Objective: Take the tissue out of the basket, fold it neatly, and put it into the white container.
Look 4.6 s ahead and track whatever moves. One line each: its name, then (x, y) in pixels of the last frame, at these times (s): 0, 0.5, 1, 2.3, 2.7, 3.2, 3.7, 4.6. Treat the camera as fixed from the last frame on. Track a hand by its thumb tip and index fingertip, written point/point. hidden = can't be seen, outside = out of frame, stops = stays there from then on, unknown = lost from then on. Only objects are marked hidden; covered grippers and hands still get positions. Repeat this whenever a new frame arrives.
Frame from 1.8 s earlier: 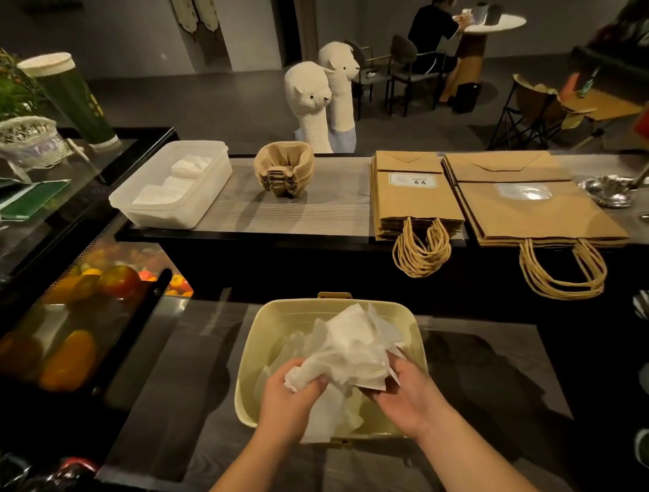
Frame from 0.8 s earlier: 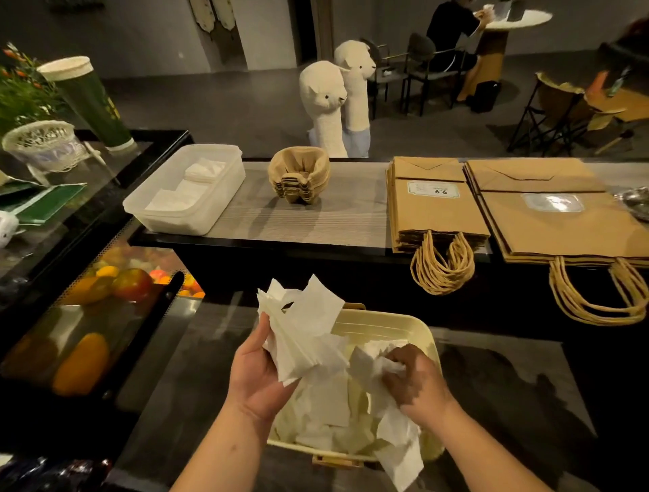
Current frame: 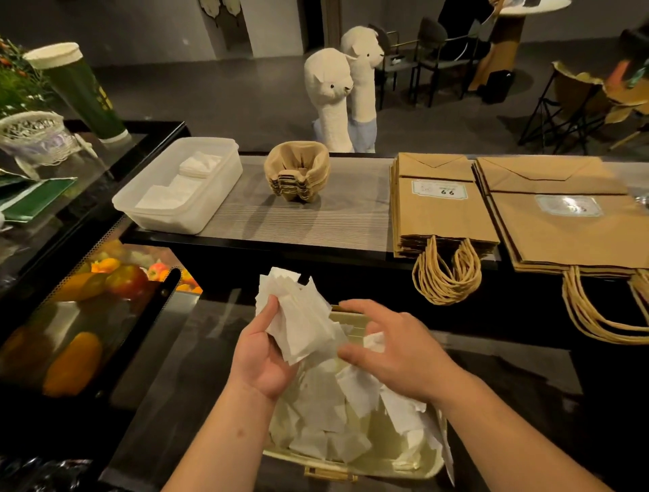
stack of white tissues: (297, 317) (274, 327) (306, 345) (293, 347) (301, 361) (303, 351) (287, 378) (218, 401)
loose bunch of crumpled white tissues: (396, 401) (398, 392) (402, 409) (398, 441) (390, 428) (412, 410) (380, 429) outside
left hand: (279, 296)/(306, 287) (253, 309)/(282, 295) (297, 326)/(323, 311) (281, 326)/(311, 315) (292, 341)/(298, 333) (276, 340)/(325, 337) (280, 350)/(328, 340) (231, 391)/(269, 377)
right hand: (334, 350)/(336, 305) (367, 329)/(356, 328) (363, 340)/(354, 340) (355, 364)/(350, 368) (371, 398)/(365, 397) (365, 348)/(365, 332) (325, 359)/(335, 330) (246, 441)/(185, 381)

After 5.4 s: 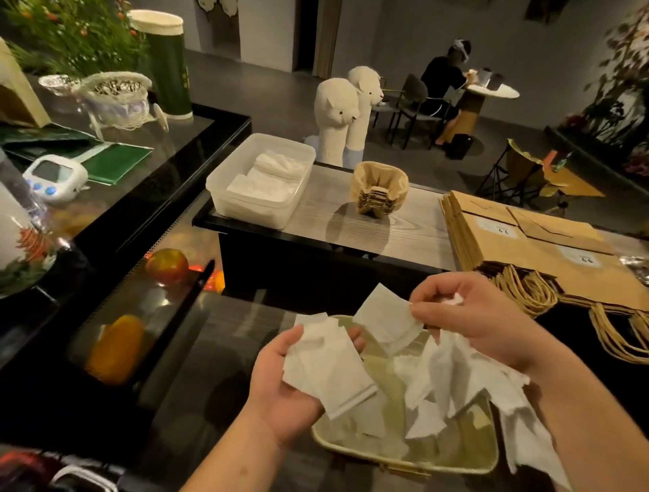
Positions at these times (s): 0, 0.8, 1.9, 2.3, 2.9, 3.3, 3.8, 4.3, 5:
stack of white tissues: (327, 365) (336, 312) (314, 324) (342, 333) (386, 347) (374, 298) (384, 251) (381, 280) (372, 319)
loose bunch of crumpled white tissues: (461, 380) (417, 361) (402, 383) (420, 368) (445, 348) (440, 350) (496, 367) (495, 348) (475, 337)
left hand: (313, 329)/(353, 336) (313, 281)/(345, 275) (306, 303)/(343, 305) unknown
right hand: (405, 310)/(407, 317) (365, 295)/(372, 311) (363, 301)/(358, 318) unknown

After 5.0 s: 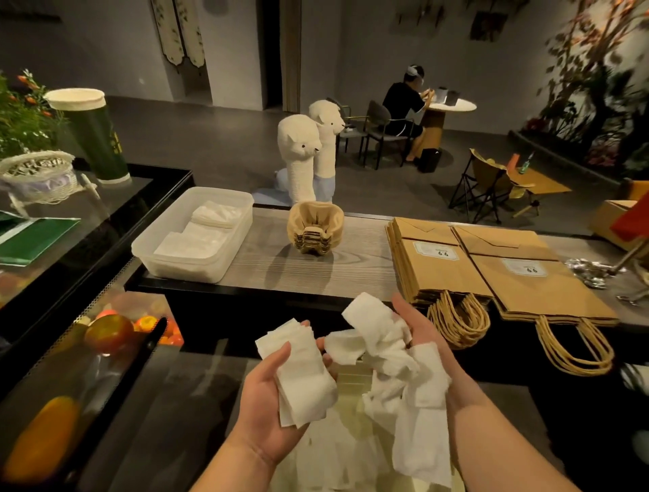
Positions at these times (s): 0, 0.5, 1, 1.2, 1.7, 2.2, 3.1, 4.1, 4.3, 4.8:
stack of white tissues: (299, 372) (302, 354) (299, 362) (301, 359) (300, 364) (341, 380) (308, 354) (321, 364) (326, 369) (325, 382)
loose bunch of crumpled white tissues: (401, 380) (374, 396) (351, 367) (361, 355) (363, 357) (392, 352) (356, 387) (362, 333) (368, 332) (370, 347)
left hand: (295, 345)/(315, 327) (327, 340)/(331, 331) (313, 349)/(319, 343) (315, 341)/(323, 338) (307, 338)/(320, 325) (348, 333)/(376, 344) (324, 334)/(331, 325) (335, 351)/(352, 345) (328, 344)/(360, 341) (316, 344)/(346, 336)
right hand: (386, 282)/(366, 313) (348, 332)/(339, 335) (353, 343)/(353, 344) (367, 332)/(363, 329) (356, 340)/(354, 331) (344, 334)/(349, 326) (331, 341)/(332, 352) (361, 313)/(357, 309) (371, 316)/(365, 305) (373, 332)/(353, 314)

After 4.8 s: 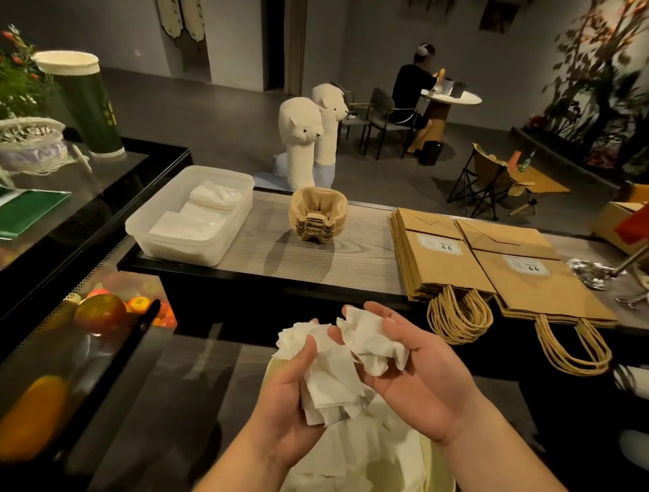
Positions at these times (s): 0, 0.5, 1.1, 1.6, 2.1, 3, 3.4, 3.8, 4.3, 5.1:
stack of white tissues: (324, 373) (325, 373) (320, 382) (318, 387) (340, 403) (341, 396) (351, 394) (345, 398) (329, 383) (313, 379)
loose bunch of crumpled white tissues: (373, 340) (375, 336) (377, 372) (394, 377) (384, 382) (379, 371) (391, 375) (384, 379) (373, 383) (353, 388)
left hand: (318, 335)/(348, 327) (324, 381)/(339, 316) (339, 369)/(344, 351) (331, 373)/(339, 367) (355, 386)/(371, 391) (358, 377)/(375, 372) (377, 404)/(379, 376) (369, 400)/(376, 386) (358, 396)/(369, 370) (341, 400)/(336, 355)
right hand: (377, 325)/(357, 306) (366, 365)/(368, 292) (366, 360)/(359, 336) (393, 365)/(389, 335) (370, 375)/(373, 363) (385, 362)/(395, 333) (403, 368)/(418, 348) (396, 373)/(407, 355) (365, 366)/(381, 351) (359, 387)/(342, 368)

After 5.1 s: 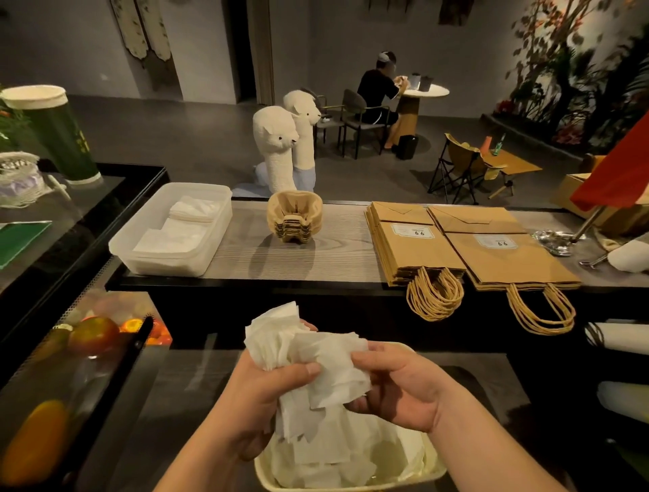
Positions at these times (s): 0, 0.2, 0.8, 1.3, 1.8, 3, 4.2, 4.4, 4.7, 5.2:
stack of white tissues: (299, 363) (292, 365) (305, 359) (316, 305) (306, 261) (309, 253) (313, 260) (313, 257) (307, 254) (315, 246)
loose bunch of crumpled white tissues: (337, 367) (346, 342) hidden hidden hidden hidden hidden hidden hidden hidden
left hand: (323, 375)/(318, 339) (300, 358)/(304, 319) (325, 353)/(338, 344) (313, 330)/(334, 298) (305, 268)/(317, 243) (295, 266)/(295, 225) (293, 263)/(295, 238) (298, 261)/(304, 236) (298, 259)/(298, 233) (325, 260)/(320, 207)
right hand: (342, 365)/(328, 353) (358, 338)/(349, 324) (325, 327)/(318, 321) (325, 320)/(301, 237) (322, 257)/(316, 244) (321, 262)/(321, 235) (348, 250)/(339, 244) (331, 237)/(318, 240) (309, 276)/(313, 231) (320, 258)/(313, 224)

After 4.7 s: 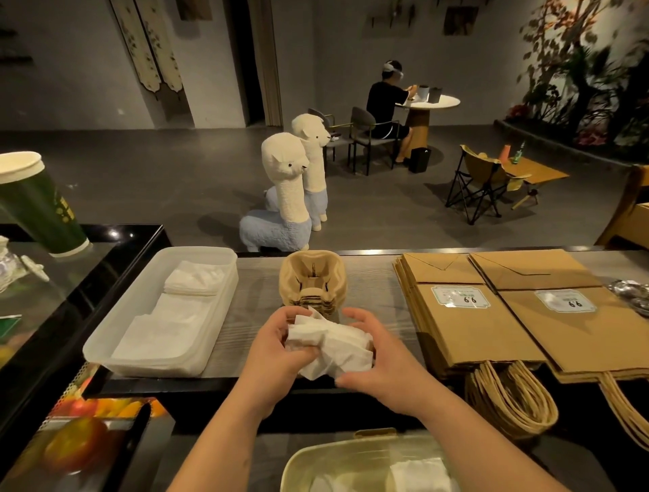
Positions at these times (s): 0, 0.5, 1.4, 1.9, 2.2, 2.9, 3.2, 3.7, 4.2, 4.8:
stack of white tissues: (331, 347) (342, 342) (321, 331) (328, 330) (324, 330) (330, 339) (335, 337) (332, 336) stops
left hand: (319, 353)/(317, 318) (357, 368)/(346, 289) (320, 334)/(307, 310) (311, 355)/(311, 307) (315, 350)/(313, 304) (311, 350)/(313, 312) (322, 350)/(321, 312) (315, 355)/(318, 310) (317, 353)/(312, 307) (287, 320)/(293, 322)
right hand: (335, 380)/(336, 314) (348, 352)/(338, 310) (341, 340)/(350, 304) (338, 343)/(350, 297) (350, 302)/(355, 292) (347, 337)/(350, 300) (339, 352)/(353, 299) (352, 349)/(346, 306) (343, 345)/(340, 300) (339, 348)/(343, 309)

